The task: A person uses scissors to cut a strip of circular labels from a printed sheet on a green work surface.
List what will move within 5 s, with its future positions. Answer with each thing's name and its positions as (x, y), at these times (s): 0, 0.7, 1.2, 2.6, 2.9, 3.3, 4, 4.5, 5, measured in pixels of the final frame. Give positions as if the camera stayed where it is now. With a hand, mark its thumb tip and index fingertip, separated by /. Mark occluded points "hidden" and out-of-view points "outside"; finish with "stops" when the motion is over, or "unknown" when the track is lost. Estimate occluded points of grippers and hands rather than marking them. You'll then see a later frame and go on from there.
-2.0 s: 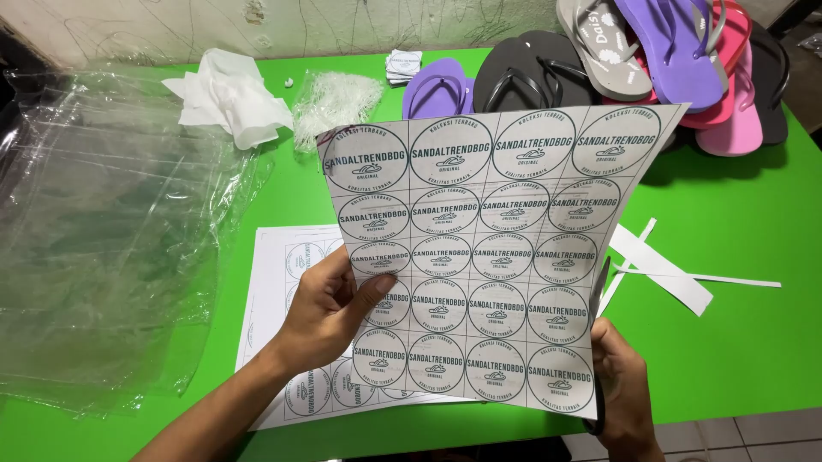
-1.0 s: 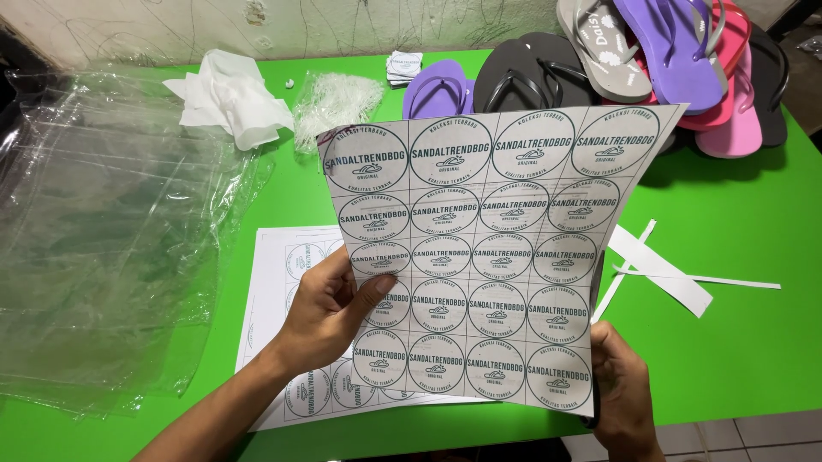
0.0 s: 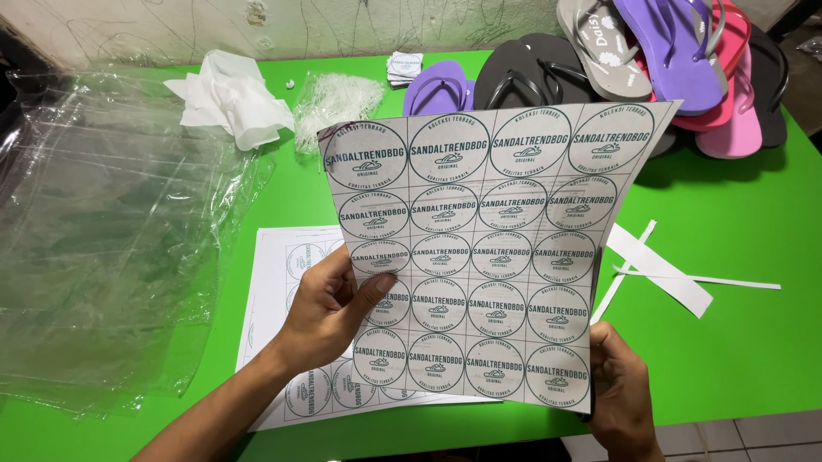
printed sheet of round labels: (471, 261) (446, 260) (458, 295) (466, 314) (466, 315) (465, 315) (465, 314) (474, 336) (473, 337)
black-handled scissors: (592, 327) (575, 349) (581, 349) (590, 328) (590, 328) (590, 324) (589, 323) (609, 330) (608, 326)
left hand: (388, 281)/(392, 267) (376, 284)/(373, 259) (391, 284)/(390, 296) (401, 296)/(403, 301) (402, 296)/(389, 314) (400, 294)/(390, 311) (402, 295)/(386, 314) (411, 315)/(420, 314) (410, 315)/(428, 302)
right hand: (554, 373)/(563, 357) (538, 399)/(561, 372) (550, 393)/(579, 378) (549, 379)/(568, 363) (548, 381)/(570, 366) (549, 379)/(563, 359) (546, 382)/(567, 364) (564, 378)/(576, 349) (560, 365)/(574, 345)

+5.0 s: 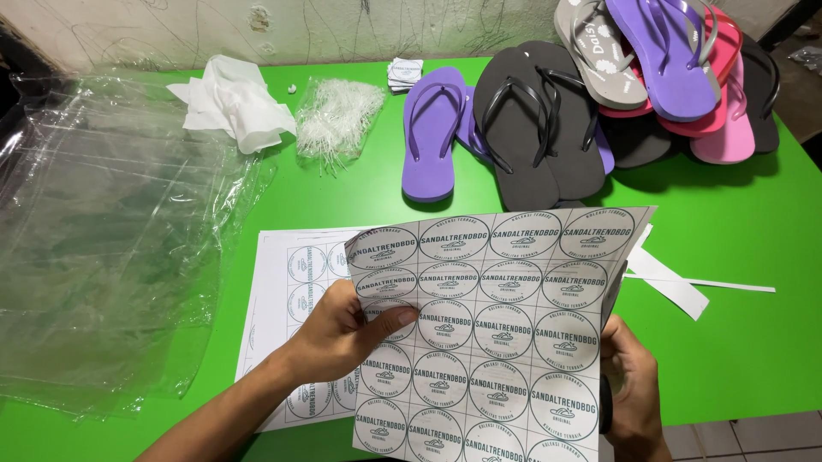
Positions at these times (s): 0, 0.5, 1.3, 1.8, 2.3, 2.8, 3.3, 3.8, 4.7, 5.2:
printed sheet of round labels: (475, 336) (477, 334) (477, 333) (477, 333) (485, 345) (486, 342) (486, 341) (486, 342) (494, 351) (493, 350)
black-handled scissors: (606, 327) (606, 328) (603, 327) (606, 328) (625, 316) (622, 316) (620, 313) (623, 309) (636, 312) (634, 310)
left hand: (413, 315)/(430, 303) (414, 313)/(431, 304) (415, 313)/(397, 329) (416, 315)/(420, 321) (423, 328)/(422, 338) (423, 325)/(435, 326) (423, 324)/(435, 325) (423, 325)/(439, 324) (432, 337)/(453, 327) (431, 333)/(448, 331)
right hand: (560, 366)/(573, 346) (567, 369)/(577, 354) (560, 373)/(580, 358) (557, 376)/(579, 357) (570, 365)/(592, 339) (572, 359)/(591, 344) (568, 363)/(590, 346) (570, 361)/(592, 346) (593, 349)/(603, 341) (580, 356)/(605, 347)

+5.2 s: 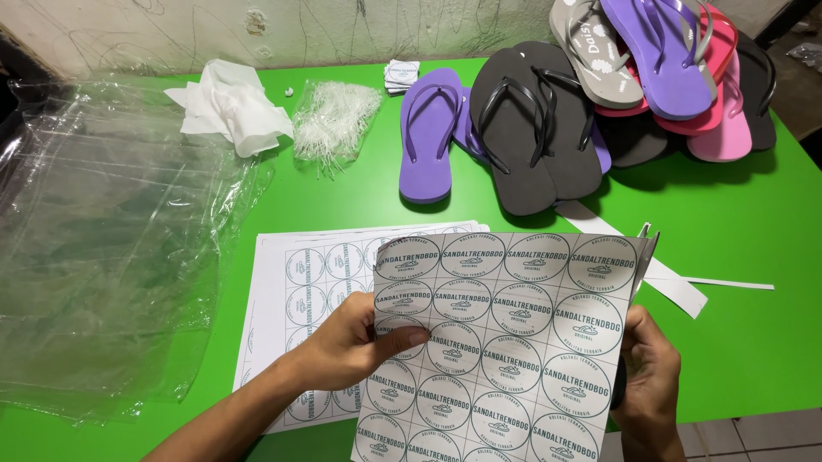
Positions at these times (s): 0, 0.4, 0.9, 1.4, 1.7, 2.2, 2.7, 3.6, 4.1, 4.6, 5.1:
printed sheet of round labels: (489, 352) (488, 350) (486, 344) (465, 300) (453, 282) (435, 255) (414, 193) (455, 258) (387, 168) (353, 144) (374, 161)
black-handled scissors: (631, 309) (627, 306) (622, 300) (669, 242) (688, 222) (661, 231) (633, 240) (631, 129) (568, 310) (539, 274) (628, 232)
long thin white paper strip: hidden hidden hidden (656, 296) (676, 250) (655, 252) stops
tiny paper scrap: hidden hidden hidden hidden hidden hidden (522, 308) (522, 308) (522, 308) (517, 306) (580, 278)
left hand: (427, 335)/(444, 333) (426, 334)/(431, 337) (425, 329)/(445, 320) (404, 293)/(417, 274) (398, 282)/(382, 298) (378, 275)/(389, 258) (357, 250)/(345, 301) (374, 270)/(376, 277) (310, 215)/(314, 205) (283, 202)/(282, 190) (301, 210)/(296, 205)
right hand: (577, 356)/(603, 347) (578, 352)/(597, 340) (580, 346)/(593, 334) (638, 274)/(651, 265) (661, 249)/(706, 172) (792, 193)/(781, 167) (572, 281)/(582, 241) (586, 173)/(619, 136) (555, 364)/(565, 326) (536, 304)/(559, 262) (607, 264)/(648, 235)

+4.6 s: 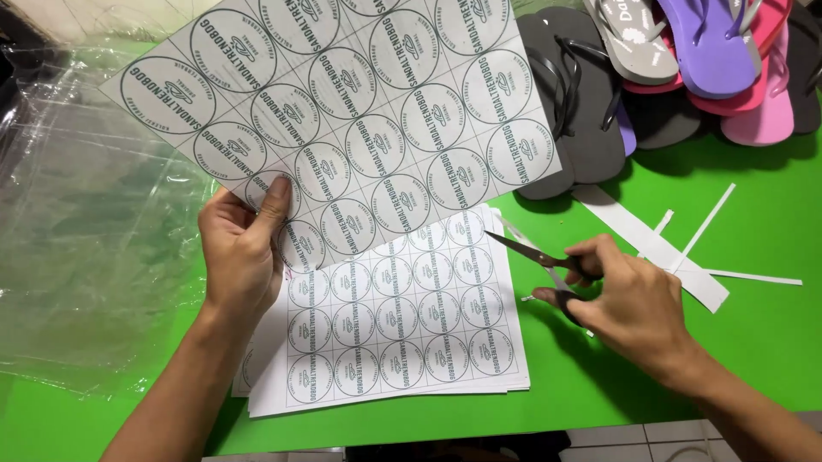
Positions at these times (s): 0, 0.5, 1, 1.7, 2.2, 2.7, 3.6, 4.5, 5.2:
printed sheet of round labels: (360, 122) (382, 141) (422, 161) (460, 196) (461, 197) stops
black-handled scissors: (552, 264) (651, 224) (568, 330) (562, 339) (561, 339) (561, 338) (563, 340) stops
tiny paper scrap: (528, 298) (597, 270) (597, 270) hidden hidden hidden hidden hidden hidden
left hand: (285, 184)/(284, 170) (303, 192)/(299, 186) (338, 218)/(334, 197) (366, 246)/(367, 225) stops
right hand: (548, 296)/(574, 253) (627, 257)/(673, 227) (539, 378)/(552, 332) (538, 380)/(540, 332) (538, 380)/(539, 332) (539, 381)/(537, 333) (543, 383)/(539, 334) (544, 381)/(546, 342) (543, 379)/(553, 351)

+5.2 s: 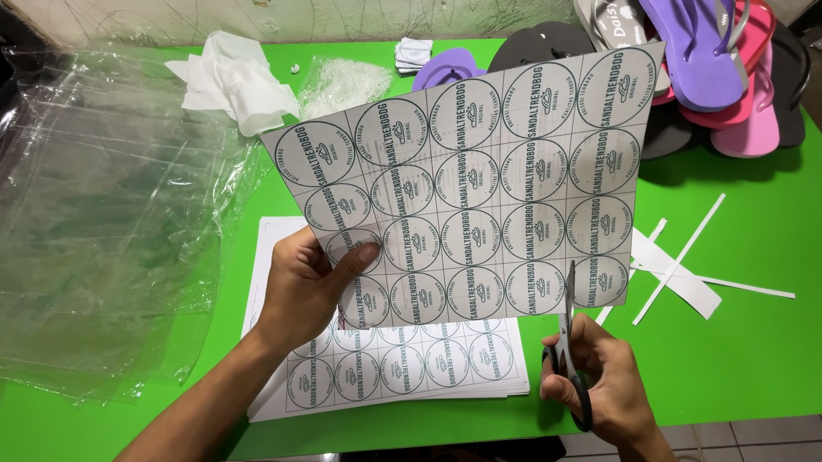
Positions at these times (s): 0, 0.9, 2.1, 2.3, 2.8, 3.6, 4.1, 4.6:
printed sheet of round labels: (467, 205) (467, 207) (473, 216) (472, 217) (472, 216) (477, 219) (479, 220) (495, 239)
left hand: (372, 251)/(376, 232) (371, 252)/(376, 231) (378, 255)/(382, 240) (378, 255)/(383, 235) (376, 256)/(383, 235) (381, 261)/(385, 239) (382, 262)/(386, 245) (394, 272)/(397, 268)
right hand: (543, 382)/(552, 355) (542, 385)/(562, 361) (544, 373)/(534, 362) (540, 371)/(533, 367) (538, 368)/(539, 355) (536, 370)/(547, 340) (536, 369)/(551, 346) (539, 361)/(567, 380)

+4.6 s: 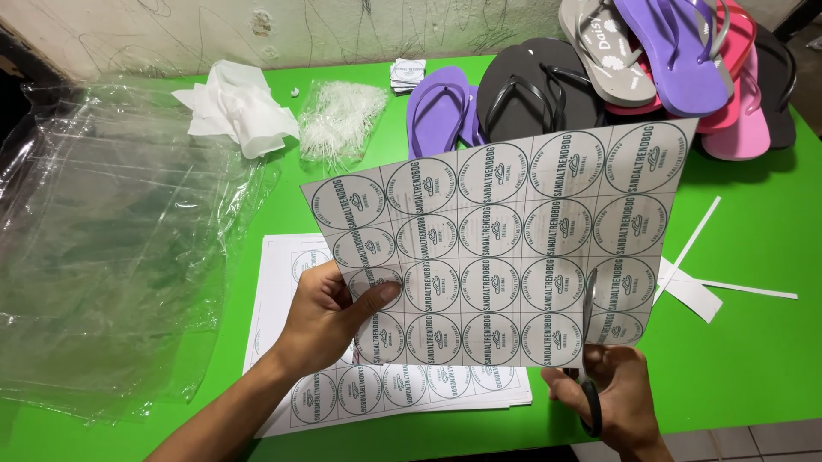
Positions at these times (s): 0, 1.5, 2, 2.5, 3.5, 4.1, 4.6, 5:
printed sheet of round labels: (491, 253) (492, 252) (492, 253) (482, 246) (492, 272) (495, 286) (496, 298) (497, 298)
left hand: (394, 288)/(397, 284) (393, 291)/(400, 278) (394, 290)/(401, 276) (385, 282)/(377, 302) (392, 290)/(384, 299) (402, 310)/(408, 291) (403, 307)/(412, 309) (403, 306)/(391, 323)
right hand: (542, 372)/(571, 390) (542, 370)/(597, 391) (542, 368)/(593, 390) (538, 382)/(539, 356) (556, 381)/(554, 351) (561, 378)/(555, 313) (540, 379)/(550, 314) (542, 382)/(556, 328)

